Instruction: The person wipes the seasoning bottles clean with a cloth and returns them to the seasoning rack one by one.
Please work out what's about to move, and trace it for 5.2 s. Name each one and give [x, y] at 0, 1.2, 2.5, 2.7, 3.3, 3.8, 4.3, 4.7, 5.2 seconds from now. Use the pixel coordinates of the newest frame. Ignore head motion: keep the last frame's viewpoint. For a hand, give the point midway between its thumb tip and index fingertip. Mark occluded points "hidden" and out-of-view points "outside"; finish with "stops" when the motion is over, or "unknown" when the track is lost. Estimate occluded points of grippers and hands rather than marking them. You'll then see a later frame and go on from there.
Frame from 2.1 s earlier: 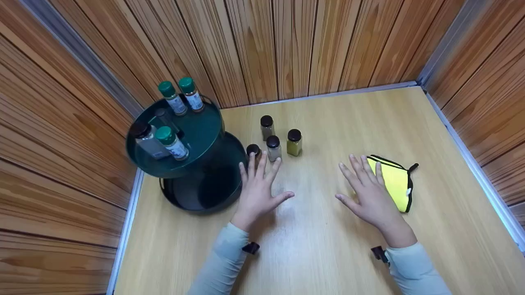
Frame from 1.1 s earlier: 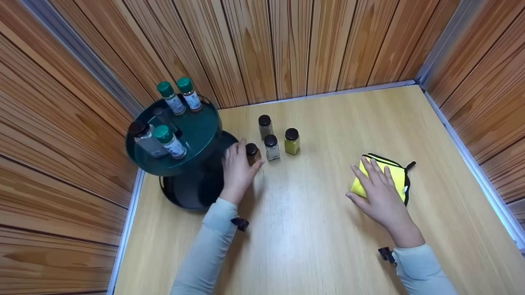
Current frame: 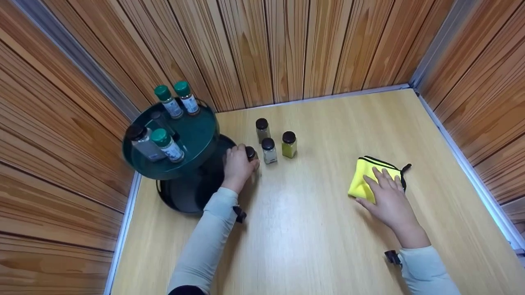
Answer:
black-capped jar of orange-brown seasoning: [251, 155] [250, 156] [272, 175] [279, 178] [296, 185] [299, 187] stops
yellow cloth with black trim: [373, 176] [374, 174] [374, 173] [374, 173] [374, 172] [372, 170] [364, 170] [346, 172] [321, 176]
left hand: [256, 155] [254, 158] [277, 175] [286, 178] [302, 186] [306, 188] stops
right hand: [365, 189] [368, 194] [372, 185] [375, 190] [378, 187] [378, 183] [374, 174] [363, 167] [336, 166]

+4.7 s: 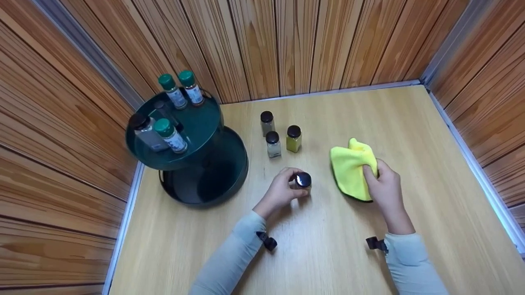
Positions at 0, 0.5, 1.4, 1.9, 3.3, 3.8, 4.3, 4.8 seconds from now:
yellow cloth with black trim: [352, 170] [328, 171] [300, 169] [303, 175] [309, 178] [300, 171] [304, 176] [316, 177]
right hand: [369, 165] [341, 163] [298, 173] [309, 189] [314, 177] [298, 184] [313, 188] [325, 177]

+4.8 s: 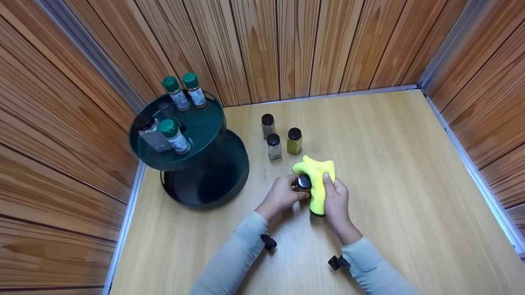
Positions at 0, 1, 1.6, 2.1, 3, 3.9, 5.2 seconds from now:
yellow cloth with black trim: [317, 178] [319, 181] [319, 180] [323, 172] [330, 173] [330, 172] [322, 177]
right hand: [326, 178] [329, 177] [330, 177] [335, 166] [347, 164] [346, 163] [331, 172]

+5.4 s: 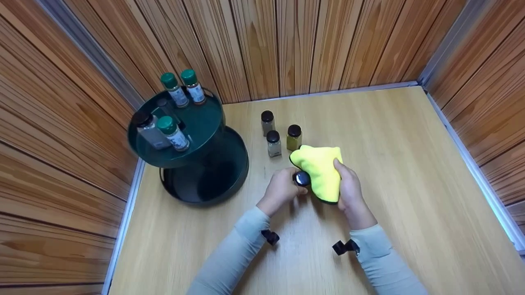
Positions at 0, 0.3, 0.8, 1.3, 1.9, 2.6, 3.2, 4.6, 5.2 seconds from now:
right hand: [333, 164] [327, 173] [329, 167] [326, 169] [331, 164] [337, 163] [342, 162] [327, 173] [329, 168]

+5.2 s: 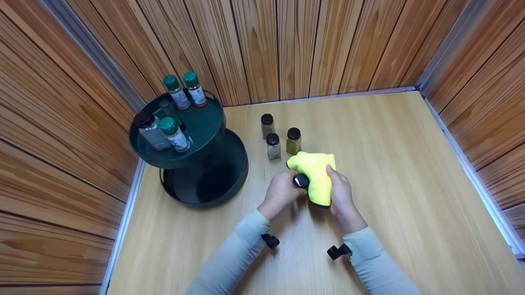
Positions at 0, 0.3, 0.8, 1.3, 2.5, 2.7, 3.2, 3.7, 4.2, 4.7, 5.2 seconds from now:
yellow cloth with black trim: [317, 174] [316, 177] [316, 175] [319, 172] [327, 171] [328, 171] [329, 172] [329, 172] [329, 172] [327, 171] [321, 172]
right hand: [327, 170] [326, 173] [326, 172] [331, 165] [343, 162] [342, 162] [345, 163] [344, 163] [343, 163] [342, 162] [334, 165]

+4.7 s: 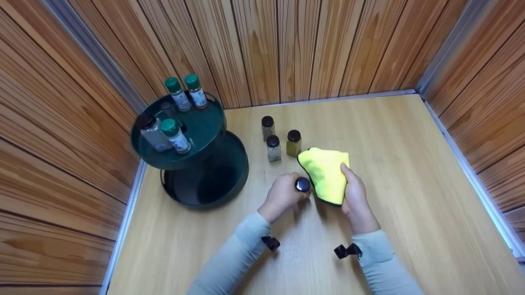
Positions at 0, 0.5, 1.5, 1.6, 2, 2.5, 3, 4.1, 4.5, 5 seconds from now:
black-capped jar of orange-brown seasoning: [303, 185] [303, 185] [302, 186] [302, 186] [302, 186] [302, 186] [302, 187] [298, 180] stops
yellow cloth with black trim: [327, 173] [321, 174] [316, 180] [316, 181] [317, 174] [317, 175] [318, 173] [321, 175] [316, 175] [316, 180]
left hand: [308, 190] [307, 190] [307, 188] [307, 188] [308, 188] [308, 188] [309, 189] [309, 183] [309, 180] [303, 176]
right hand: [342, 164] [333, 167] [327, 176] [326, 178] [329, 172] [328, 172] [332, 168] [332, 172] [322, 172] [324, 173]

